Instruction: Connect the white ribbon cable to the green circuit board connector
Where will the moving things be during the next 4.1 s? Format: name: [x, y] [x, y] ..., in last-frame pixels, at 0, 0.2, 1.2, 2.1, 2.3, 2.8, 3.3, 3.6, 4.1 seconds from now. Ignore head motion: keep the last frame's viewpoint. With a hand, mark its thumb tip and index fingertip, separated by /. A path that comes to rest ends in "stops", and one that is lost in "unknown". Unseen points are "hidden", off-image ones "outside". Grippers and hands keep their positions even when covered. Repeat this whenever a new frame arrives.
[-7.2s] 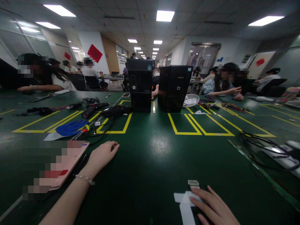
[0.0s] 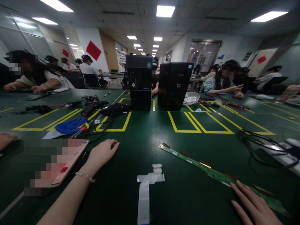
long green circuit board: [211, 173] [202, 168] [158, 158] [150, 156] [145, 156] stops
left hand: [118, 144]/[116, 144] [118, 144]/[116, 144] [118, 144]/[117, 143] [129, 151]/[132, 147] [135, 158]/[141, 153] [142, 167]/[149, 158] [140, 162]/[146, 157] [140, 161]/[146, 156] [138, 158]/[143, 157]
right hand: [234, 204]/[228, 184] [225, 196]/[219, 178] [184, 175]/[186, 162] [175, 178]/[176, 161] [172, 179]/[174, 161] [172, 181]/[174, 161] [177, 181]/[173, 168] [179, 182]/[172, 171] [177, 144]/[171, 144]

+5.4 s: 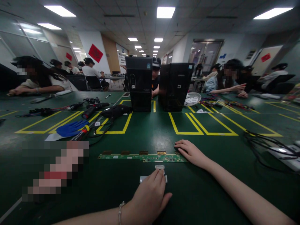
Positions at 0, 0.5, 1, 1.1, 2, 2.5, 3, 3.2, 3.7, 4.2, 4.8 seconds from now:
left hand: [172, 197]/[168, 176] [164, 191]/[165, 172] [167, 192]/[166, 172] stops
right hand: [179, 149]/[174, 147] [178, 153]/[171, 151] [173, 161]/[166, 159] [173, 161]/[166, 159] [174, 168]/[166, 163] stops

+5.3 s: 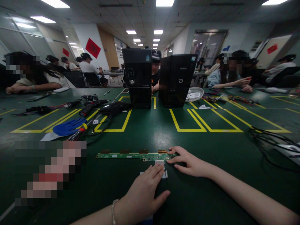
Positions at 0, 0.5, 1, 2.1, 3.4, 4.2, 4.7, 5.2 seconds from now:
white ribbon cable: [146, 181] [147, 182] [146, 182] [148, 189] [148, 184] stops
left hand: [169, 195]/[165, 169] [170, 193]/[166, 169] [169, 195]/[165, 169] [157, 170]/[161, 159] [149, 160]/[155, 151] [148, 160]/[156, 156] stops
right hand: [175, 167]/[168, 163] [175, 167]/[168, 163] [176, 167]/[168, 163] [176, 168]/[168, 163] [170, 189]/[158, 175] [169, 196]/[157, 173] [167, 202]/[157, 172] [170, 191]/[157, 173]

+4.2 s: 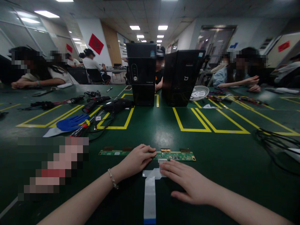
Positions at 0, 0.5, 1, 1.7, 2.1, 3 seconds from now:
left hand: [150, 159]/[158, 155] [150, 160]/[159, 155] [151, 159]/[158, 155] [150, 160]/[159, 155] [146, 150]/[151, 145] [119, 141]/[121, 137]
right hand: [172, 197]/[160, 173] [170, 203]/[159, 172] [173, 191]/[160, 173] [190, 141]/[185, 141] [188, 143]/[183, 143] [188, 145]/[182, 143]

